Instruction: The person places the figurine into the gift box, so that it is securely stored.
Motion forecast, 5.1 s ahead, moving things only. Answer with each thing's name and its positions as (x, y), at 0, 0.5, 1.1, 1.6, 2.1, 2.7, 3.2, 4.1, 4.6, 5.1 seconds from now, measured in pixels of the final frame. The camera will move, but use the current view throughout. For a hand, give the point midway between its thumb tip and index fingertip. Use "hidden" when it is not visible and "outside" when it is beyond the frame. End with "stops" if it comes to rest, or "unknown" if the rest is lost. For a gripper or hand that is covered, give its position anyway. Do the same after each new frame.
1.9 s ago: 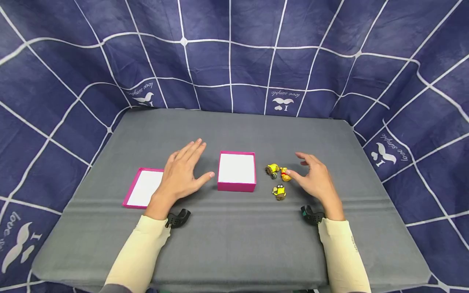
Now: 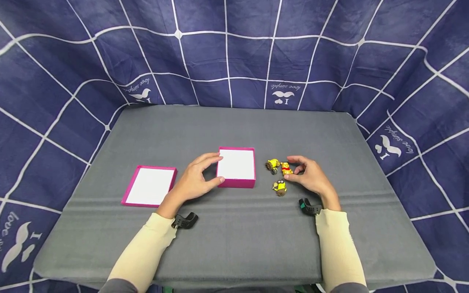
yellow Winnie the Pooh figurine with red shirt: (287, 169) (287, 169) (287, 169) (287, 169) (287, 166) (275, 158) (260, 153) (239, 152) (235, 153) (229, 157)
right hand: (285, 168) (283, 170) (283, 171) (284, 171) (284, 168) (272, 160) (255, 154) (235, 154) (229, 155) (224, 158)

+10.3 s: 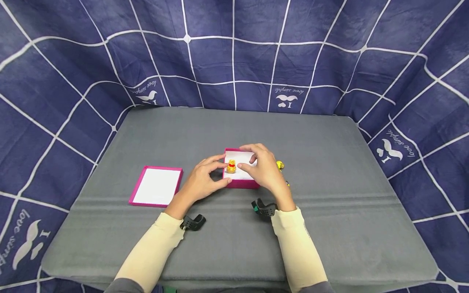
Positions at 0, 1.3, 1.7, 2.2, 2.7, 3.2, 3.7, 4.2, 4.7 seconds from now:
right hand: (237, 158) (273, 168) (282, 173) (285, 180) (284, 186) (284, 190) stops

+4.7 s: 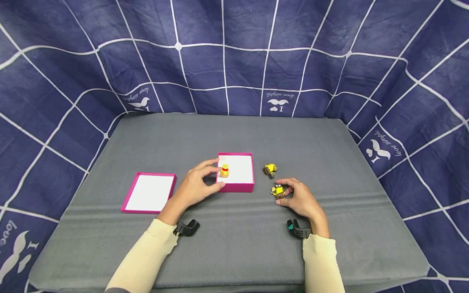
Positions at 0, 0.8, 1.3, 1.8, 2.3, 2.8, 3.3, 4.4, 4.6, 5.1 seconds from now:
yellow and brown Minion figurine with goggles: (278, 191) (279, 189) (280, 185) (281, 182) (280, 177) (279, 171) (275, 165) (263, 159) (260, 159) (253, 157)
right hand: (274, 194) (275, 193) (275, 189) (277, 184) (276, 179) (275, 173) (271, 167) (258, 161) (256, 161) (249, 160)

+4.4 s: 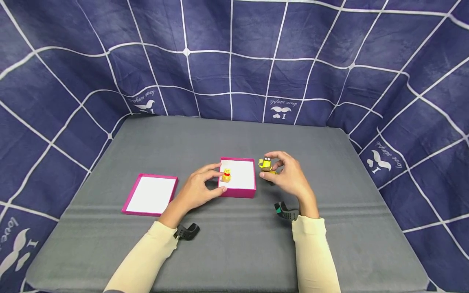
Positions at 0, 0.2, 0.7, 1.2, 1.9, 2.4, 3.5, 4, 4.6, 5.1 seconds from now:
yellow and brown Minion figurine with goggles: (266, 164) (263, 164) (257, 162) (250, 164) (243, 165) (239, 166) (236, 170) (235, 172) stops
right hand: (261, 167) (259, 167) (252, 165) (245, 166) (238, 167) (233, 169) (231, 173) stops

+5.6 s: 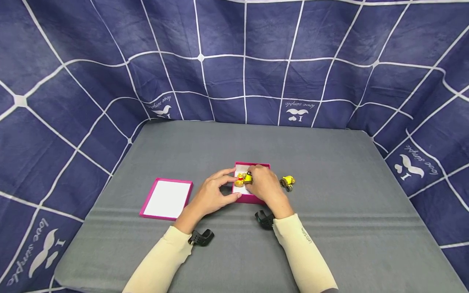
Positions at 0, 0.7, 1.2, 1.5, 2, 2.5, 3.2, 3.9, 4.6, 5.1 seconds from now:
right hand: (245, 180) (244, 180) (243, 179) (242, 177) (240, 175) (244, 170) (265, 166) (285, 164) (290, 169) (289, 174)

